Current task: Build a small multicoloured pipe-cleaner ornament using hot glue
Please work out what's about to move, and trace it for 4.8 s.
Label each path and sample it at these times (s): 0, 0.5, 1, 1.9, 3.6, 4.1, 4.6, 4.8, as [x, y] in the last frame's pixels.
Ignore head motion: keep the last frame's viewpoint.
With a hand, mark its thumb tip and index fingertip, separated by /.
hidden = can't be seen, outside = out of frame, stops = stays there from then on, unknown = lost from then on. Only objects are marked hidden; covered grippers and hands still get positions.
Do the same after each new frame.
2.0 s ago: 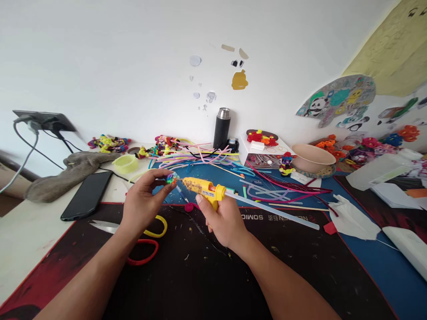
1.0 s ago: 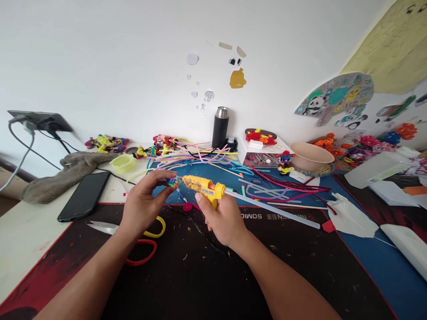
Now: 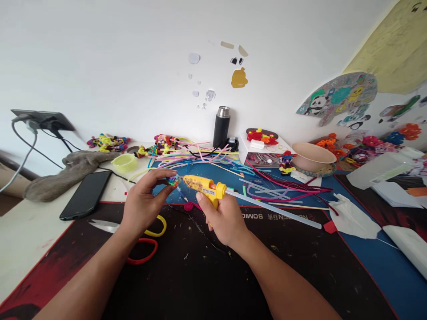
right hand: [195, 193]/[197, 208] [194, 195]/[196, 212] [194, 195]/[199, 215] [194, 195]/[202, 216] [192, 198]/[196, 215] stops

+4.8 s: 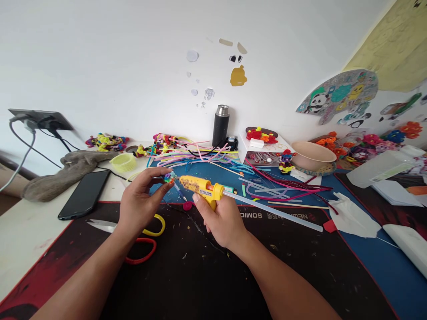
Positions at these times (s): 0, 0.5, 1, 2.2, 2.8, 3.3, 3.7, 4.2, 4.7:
yellow hot glue gun: [203, 188] [203, 188] [202, 189] [202, 189] [207, 184] [196, 201] [176, 211] [168, 216] [167, 222]
small multicoloured pipe-cleaner ornament: [169, 178] [170, 180] [171, 180] [166, 176] [141, 165] [136, 164] [138, 164] [145, 164] [149, 167]
left hand: [173, 181]/[171, 172] [175, 182]/[173, 174] [174, 182]/[173, 174] [171, 179]/[167, 170] [148, 166]/[143, 160] [143, 163]/[142, 161] [143, 163]/[142, 160] [149, 166]/[149, 159] [154, 167]/[152, 161]
right hand: [193, 194]/[197, 212] [192, 194]/[198, 212] [192, 196]/[202, 216] [191, 196]/[201, 214] [197, 186]/[195, 197] [187, 209]/[198, 217] [170, 223]/[185, 216] [166, 228]/[178, 214] [197, 201]/[196, 201]

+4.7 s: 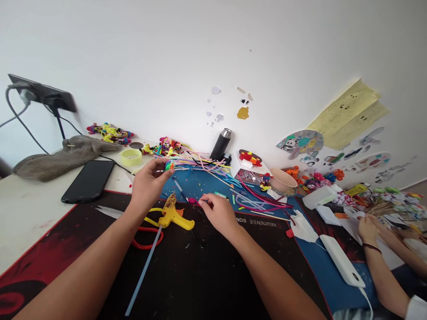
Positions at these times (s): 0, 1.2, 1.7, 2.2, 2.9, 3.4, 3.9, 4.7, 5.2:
small multicoloured pipe-cleaner ornament: [169, 166] [176, 170] [176, 171] [178, 174] [187, 184] [192, 189] stops
coiled magenta pipe cleaner with a tail: [193, 201] [195, 200] [192, 201] [194, 201] [200, 187] [202, 190] [202, 190] [204, 190] [205, 189]
left hand: [176, 167]/[170, 162] [179, 172]/[178, 166] [179, 173]/[177, 167] [182, 174]/[178, 169] [191, 186]/[190, 181] [195, 192]/[195, 186] [196, 191]/[196, 187] [194, 191]/[198, 187] [198, 192]/[198, 188]
right hand: [199, 202]/[197, 202] [191, 201]/[191, 199] [191, 204]/[193, 200] [192, 201]/[196, 200] [199, 182]/[201, 186] [201, 186]/[203, 190] [200, 186]/[203, 190] [203, 185]/[202, 189] [207, 182]/[205, 188]

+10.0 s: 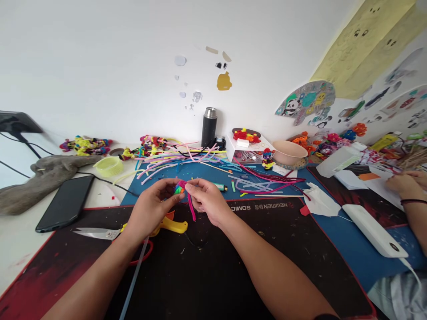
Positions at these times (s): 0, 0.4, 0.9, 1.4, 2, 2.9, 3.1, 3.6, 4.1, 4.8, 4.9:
left hand: [186, 193]/[181, 182] [184, 187]/[184, 186] [183, 185]/[179, 181] [181, 185]/[181, 179] [180, 186]/[179, 177] [183, 191]/[180, 179] [185, 191]/[179, 179] stops

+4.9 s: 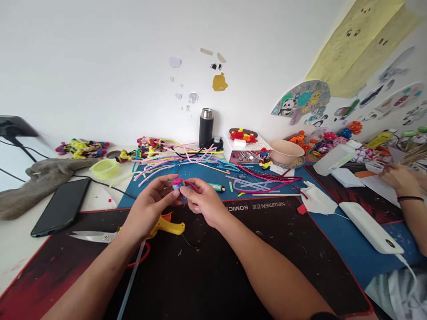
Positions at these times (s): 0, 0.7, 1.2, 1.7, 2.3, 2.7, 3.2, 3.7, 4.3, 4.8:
left hand: [182, 190]/[179, 177] [181, 190]/[178, 183] [176, 187]/[173, 182] [173, 184]/[173, 184] [176, 185]/[176, 189] [182, 190]/[180, 190] [182, 188]/[178, 190] [183, 189]/[178, 189] [175, 184]/[176, 186] [176, 191]/[173, 190]
right hand: [178, 187]/[182, 186] [178, 185]/[179, 188] [182, 182]/[184, 187] [186, 177]/[184, 181] [177, 188]/[177, 181] [176, 190]/[179, 183] [177, 192]/[179, 184] [177, 192]/[180, 187] [177, 192]/[179, 186] [177, 195]/[173, 187]

